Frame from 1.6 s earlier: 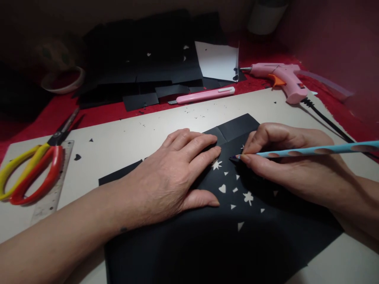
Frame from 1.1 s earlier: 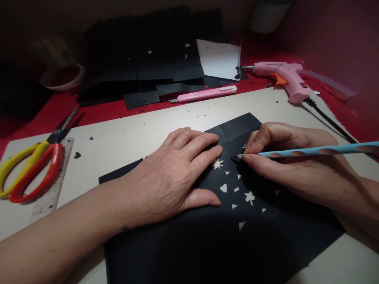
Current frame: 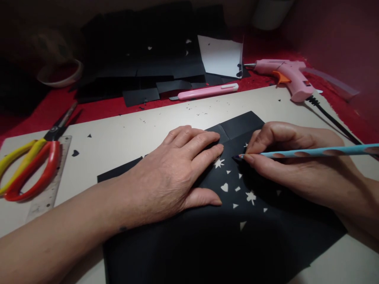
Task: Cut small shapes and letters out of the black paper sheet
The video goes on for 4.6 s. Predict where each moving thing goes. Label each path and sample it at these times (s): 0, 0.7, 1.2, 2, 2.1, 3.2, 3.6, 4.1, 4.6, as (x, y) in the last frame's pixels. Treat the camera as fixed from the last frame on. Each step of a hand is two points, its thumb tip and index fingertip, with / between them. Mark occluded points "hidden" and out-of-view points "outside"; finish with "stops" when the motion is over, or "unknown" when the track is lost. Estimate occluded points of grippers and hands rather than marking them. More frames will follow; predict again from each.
light blue pencil: (311, 152) (309, 152) (311, 150) (335, 147) (341, 146) hidden hidden hidden hidden
right hand: (242, 153)/(255, 163) (242, 154)/(254, 162) (246, 156)/(258, 160) (243, 154)/(255, 162) (244, 154)/(255, 162) (246, 141)/(256, 159) (248, 143)/(252, 151) (244, 146)/(254, 158) (242, 142)/(255, 148)

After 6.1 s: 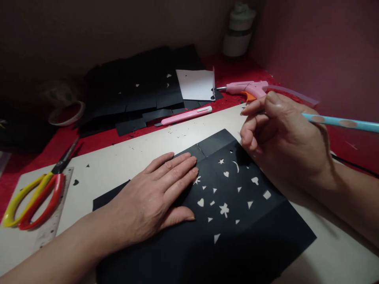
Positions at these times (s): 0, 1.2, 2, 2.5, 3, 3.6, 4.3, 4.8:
light blue pencil: (311, 118) hidden (250, 142) stops
pink utility knife: (185, 116) (185, 116) (186, 104) (179, 194) hidden (336, 180) (291, 198) (289, 198)
left hand: (196, 215)/(198, 172) (200, 216)/(198, 172) (205, 211)/(201, 175) (173, 170)/(178, 184) (219, 223)/(217, 227) (211, 223)/(212, 175) (229, 215)/(224, 164) (228, 208)/(227, 164)

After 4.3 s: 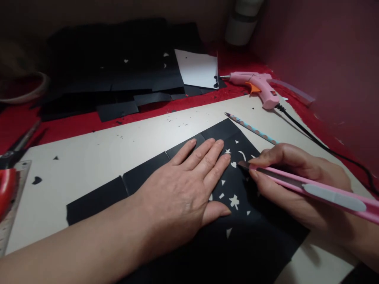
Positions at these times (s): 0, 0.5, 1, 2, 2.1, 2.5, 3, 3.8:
pink utility knife: (308, 188) (302, 188) (300, 189) (299, 189) (298, 189) (294, 187) stops
left hand: (237, 209)/(228, 156) (236, 202)/(231, 156) (236, 200)/(231, 156) (233, 198)/(231, 155) stops

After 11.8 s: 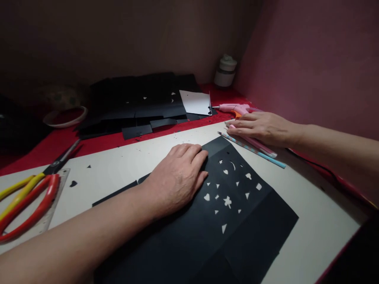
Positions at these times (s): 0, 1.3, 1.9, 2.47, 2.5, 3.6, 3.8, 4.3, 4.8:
light blue pencil: (250, 149) (296, 128) (257, 166) (254, 162) (254, 161) (255, 159) (254, 157) (256, 158) (252, 160)
pink utility knife: (253, 141) (243, 137) stops
black paper sheet with cut-out shapes: (198, 222) (198, 222) (195, 230) (193, 227) stops
left hand: (204, 169)/(206, 159) (196, 163)/(201, 151) (193, 157)/(203, 151) (199, 165)/(202, 150) stops
right hand: (236, 140)/(229, 130) (278, 135)/(274, 125) (213, 162)/(220, 174) (212, 166)/(221, 167) (212, 165)/(222, 166) (212, 172)/(225, 176) (216, 169)/(224, 175) (217, 170)/(222, 175) (210, 170)/(223, 173)

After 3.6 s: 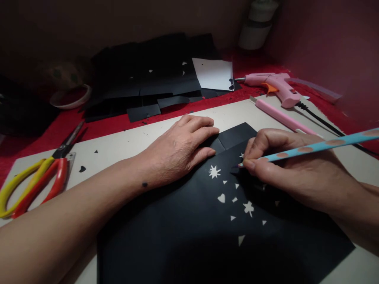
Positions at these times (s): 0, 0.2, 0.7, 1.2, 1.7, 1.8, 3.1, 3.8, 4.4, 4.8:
light blue pencil: (308, 149) (305, 145) (307, 146) (304, 148) (307, 143) (308, 141) (305, 140) (312, 127) (306, 143) (305, 144)
right hand: (236, 163)/(253, 168) (241, 159)/(252, 167) (242, 161)/(249, 167) (234, 161)/(251, 165) (244, 161)/(250, 165) (243, 158)/(251, 164) (242, 157)/(255, 165) (245, 147)/(264, 158) (237, 156)/(249, 158) (237, 155)/(247, 161)

